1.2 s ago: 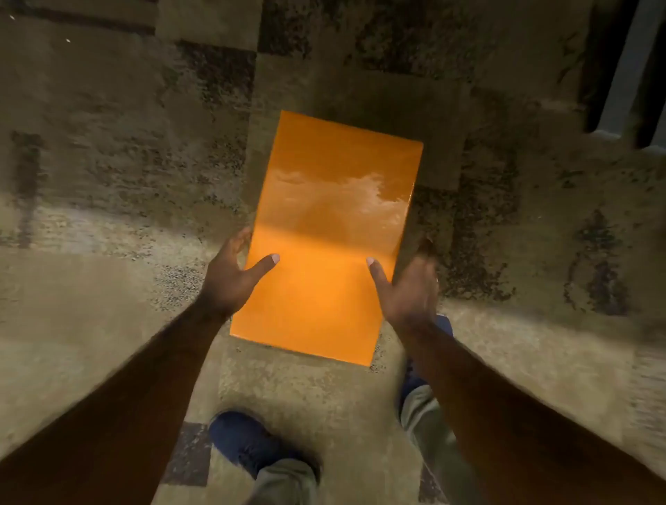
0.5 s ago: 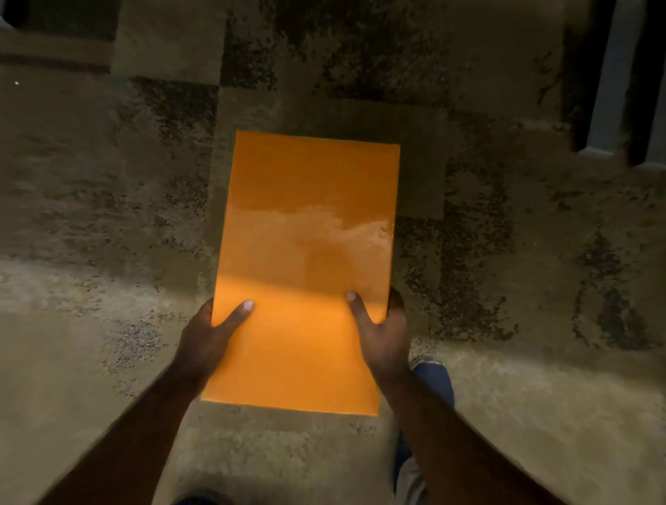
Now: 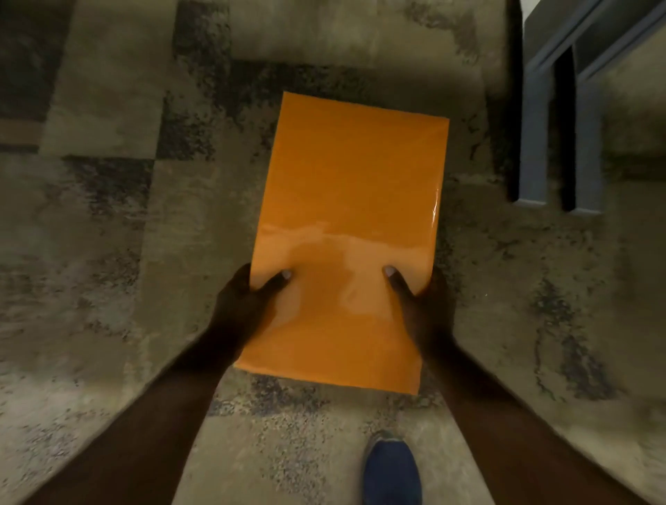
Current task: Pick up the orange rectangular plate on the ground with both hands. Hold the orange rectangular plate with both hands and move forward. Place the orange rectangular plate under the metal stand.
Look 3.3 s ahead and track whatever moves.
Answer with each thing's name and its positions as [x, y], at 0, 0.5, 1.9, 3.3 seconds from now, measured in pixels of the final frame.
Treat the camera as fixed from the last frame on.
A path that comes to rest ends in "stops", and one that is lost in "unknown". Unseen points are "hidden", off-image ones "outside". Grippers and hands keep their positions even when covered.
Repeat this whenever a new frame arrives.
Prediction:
orange rectangular plate (glossy box): [310, 278] [369, 218] [371, 219] [504, 95]

